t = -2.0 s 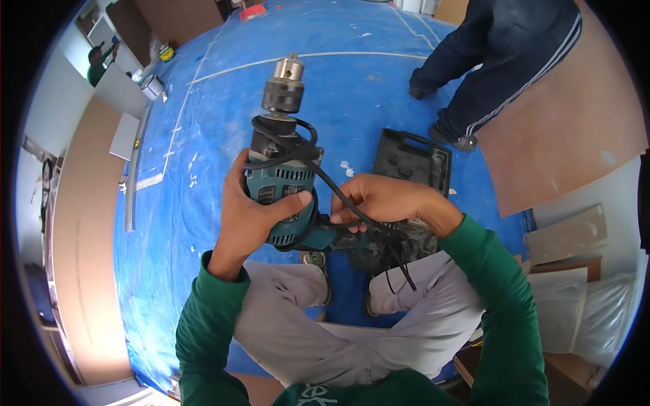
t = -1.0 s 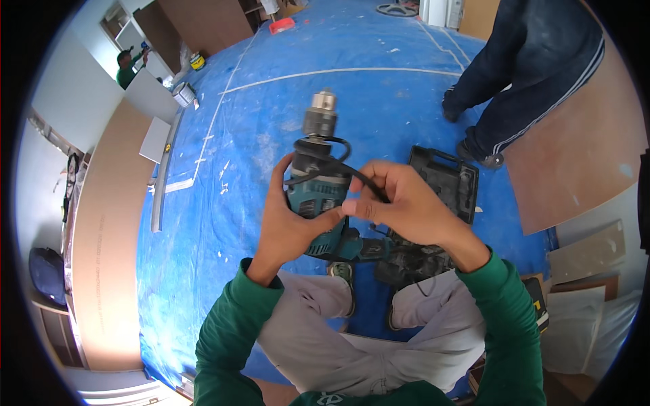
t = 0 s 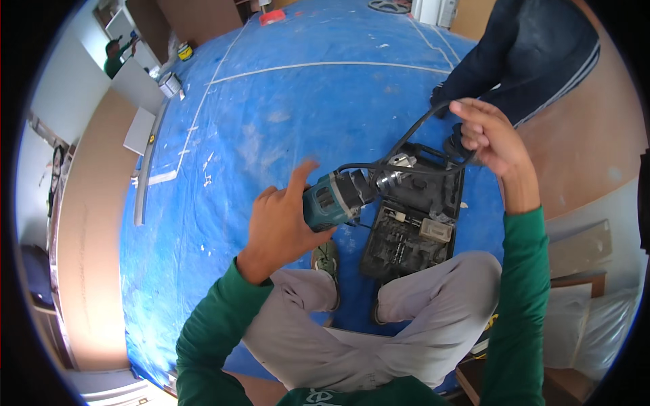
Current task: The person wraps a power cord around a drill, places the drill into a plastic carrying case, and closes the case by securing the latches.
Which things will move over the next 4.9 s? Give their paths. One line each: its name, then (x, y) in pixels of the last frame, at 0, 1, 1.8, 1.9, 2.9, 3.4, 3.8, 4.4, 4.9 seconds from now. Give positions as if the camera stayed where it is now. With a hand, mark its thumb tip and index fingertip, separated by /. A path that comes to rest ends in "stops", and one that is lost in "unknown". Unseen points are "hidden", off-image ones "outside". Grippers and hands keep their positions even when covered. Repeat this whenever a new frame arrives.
teal electric drill: (331, 200) (337, 221) (231, 180) (230, 178) (218, 178) (264, 182) (331, 189) (386, 209) (346, 181)
black power cord: (411, 162) (361, 195) (423, 187) (383, 177) (381, 162) (303, 244) (443, 117) (443, 117) (410, 187)
left hand: (325, 230)/(317, 167) (318, 238)/(331, 199) (246, 177)/(228, 157) (241, 176)/(225, 157) (178, 170)/(206, 149) (210, 166)/(252, 147) (289, 204)/(312, 164) (364, 255)/(379, 192) (349, 221)/(344, 185)
right hand: (456, 97)/(447, 103) (377, 183)/(355, 170) (477, 223)/(480, 204) (476, 220)/(478, 196) (359, 223)/(366, 207) (306, 227)/(295, 195) (327, 236)/(364, 174) (403, 203)/(390, 211) (374, 220)/(366, 211)

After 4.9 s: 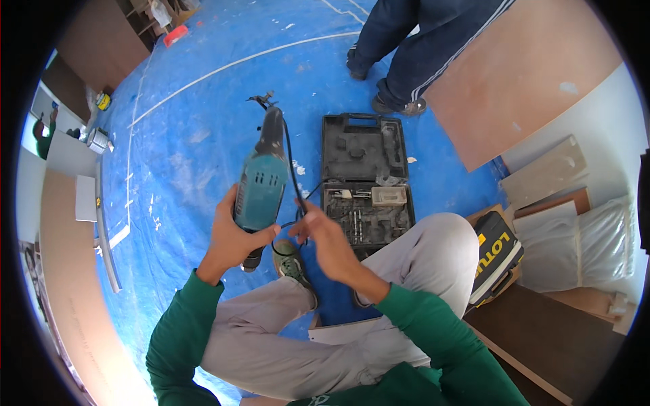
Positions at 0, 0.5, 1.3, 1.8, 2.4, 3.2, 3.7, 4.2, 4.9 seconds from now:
teal electric drill: (260, 188) (296, 197) (322, 238) (331, 253) (265, 195) (319, 267) (246, 185) (302, 227) (337, 285)
black power cord: (297, 193) (290, 293) (342, 161) (347, 218) (131, 294) (357, 224) (140, 281) (291, 177) (356, 264)
left hand: (276, 231)/(261, 191) (281, 229)/(275, 182) (281, 243)/(300, 220) (270, 243)/(285, 221) (250, 222)/(246, 172) (266, 250)/(280, 238) (241, 220)/(223, 162) (263, 245)/(285, 206) (279, 262)/(308, 255)
right hand: (303, 219)/(296, 210) (322, 307)/(321, 285) (369, 91)/(377, 73) (358, 176)/(347, 175) (344, 306)/(318, 283) (336, 156)/(338, 157) (340, 337)/(327, 304) (315, 60)/(335, 41) (349, 184)/(352, 185)

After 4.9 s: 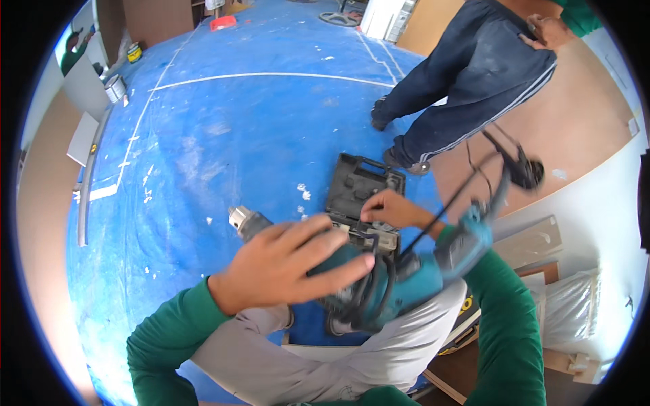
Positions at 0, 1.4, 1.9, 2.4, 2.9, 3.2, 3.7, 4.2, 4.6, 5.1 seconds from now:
teal electric drill: (378, 286) (318, 213) (379, 293) (310, 198) (293, 182) (333, 236) (369, 303) (310, 210) (350, 268) (376, 326)
black power cord: (378, 279) (324, 220) (383, 278) (322, 194) (289, 188) (343, 227) (374, 277) (307, 213) (339, 265) (327, 282)
left hand: (323, 261)/(366, 256) (283, 232)/(308, 185) (319, 263)/(366, 276) (276, 210)/(283, 168) (267, 206)/(275, 165) (284, 233)/(305, 214) (315, 276)/(326, 279) (281, 231)/(290, 186) (299, 271)/(333, 244) (308, 307)/(347, 298)
right hand: (366, 218)/(367, 220) (446, 123)/(462, 105) (425, 118)/(422, 110) (316, 273)/(314, 271) (352, 373)/(336, 351) (404, 66)/(420, 53) (379, 182)/(381, 183) (355, 281)/(347, 269) (362, 187)/(351, 168) (400, 199)/(396, 187)

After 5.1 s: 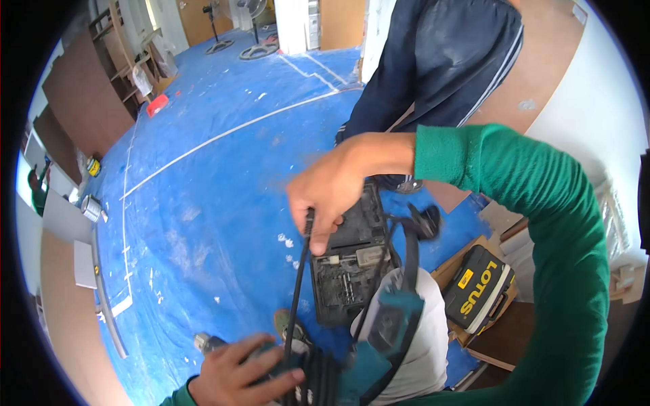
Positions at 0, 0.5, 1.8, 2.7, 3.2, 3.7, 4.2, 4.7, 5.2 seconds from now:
teal electric drill: (340, 376) (266, 231) (343, 226) (343, 233) (339, 235) (341, 234) stops
black power cord: (305, 340) (279, 249) (338, 225) stops
left hand: (281, 372)/(300, 363) (285, 267)/(253, 230) (352, 230)/(354, 229) (335, 213)/(322, 196) (331, 214)/(320, 201) (332, 228)/(324, 213) (352, 242)/(342, 219) stops
right hand: (333, 254)/(334, 236) (314, 274)/(315, 276) (368, 236)/(361, 214) (366, 241)/(356, 220) (352, 243)/(355, 224) (351, 244)/(352, 224) (361, 217)/(356, 210) (370, 238)/(370, 222) (394, 229)/(395, 224)

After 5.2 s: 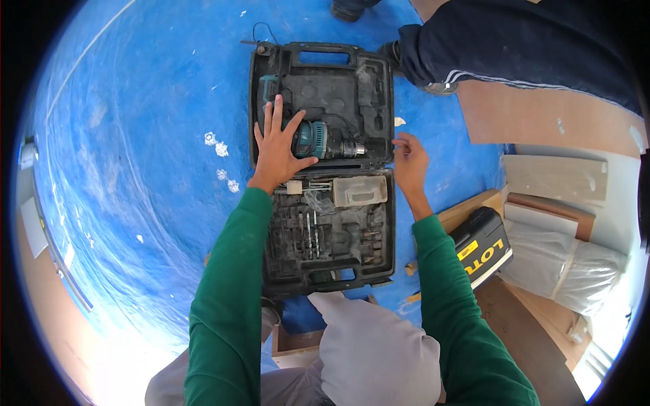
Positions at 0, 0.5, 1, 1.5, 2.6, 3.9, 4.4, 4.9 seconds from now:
teal electric drill: (308, 139) (302, 137) (305, 138) (306, 133) (302, 138) (292, 142) stops
black power cord: (301, 134) (301, 134) (301, 134) (301, 134) (297, 126) (285, 130) (294, 133) (295, 136)
left hand: (314, 160)/(304, 113) (309, 161)/(272, 115) (315, 154)/(270, 118) (305, 140)/(287, 103) (298, 144)/(286, 114) (292, 126)/(266, 96) (278, 85)/(261, 61) (279, 82)/(278, 56)
right hand: (390, 144)/(393, 135) (346, 160)/(360, 144) (354, 157)/(365, 141) (311, 148)/(326, 119) (314, 108)/(318, 105) (267, 97)/(284, 72) (287, 63)/(281, 48) (290, 77)/(284, 58)

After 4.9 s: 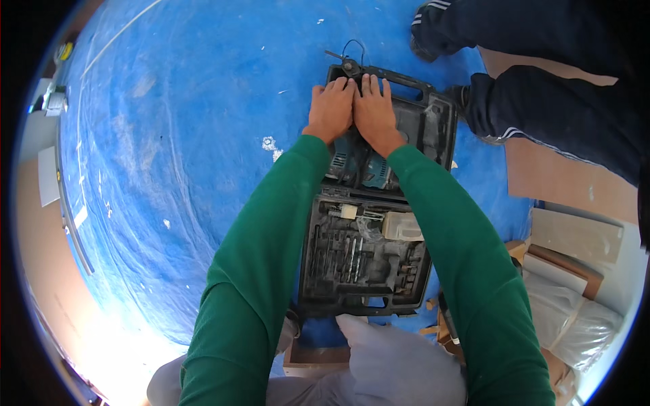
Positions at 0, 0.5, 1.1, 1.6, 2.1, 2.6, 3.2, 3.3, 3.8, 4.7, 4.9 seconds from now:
teal electric drill: (357, 165) (351, 167) (374, 171) (372, 169) (357, 174) (282, 180) (263, 185) stops
black power cord: (355, 160) (355, 165) (359, 132) (360, 108) (360, 108) (360, 108) (360, 108) (274, 164) (262, 137) (264, 174) (264, 174)
black plastic carrying case: (372, 197) (372, 197) (372, 197) (376, 197) (368, 200) (307, 201) stops
left hand: (347, 103)/(351, 76) (345, 108)/(348, 82) (365, 163)/(361, 128) (371, 161)/(358, 132) (348, 176)/(334, 142) (295, 179)/(260, 145) (204, 94)/(185, 74) (198, 99)/(189, 86) (237, 138)/(226, 131) (240, 133)/(206, 105) (239, 139)/(209, 107)
right hand: (359, 100)/(355, 79) (356, 123)/(361, 101) (360, 119)/(364, 102) (375, 76)/(390, 71) (352, 73)/(363, 61) (262, 73)/(271, 51) (260, 73)/(273, 50) (261, 76)/(272, 51) (263, 75)/(270, 51) stops

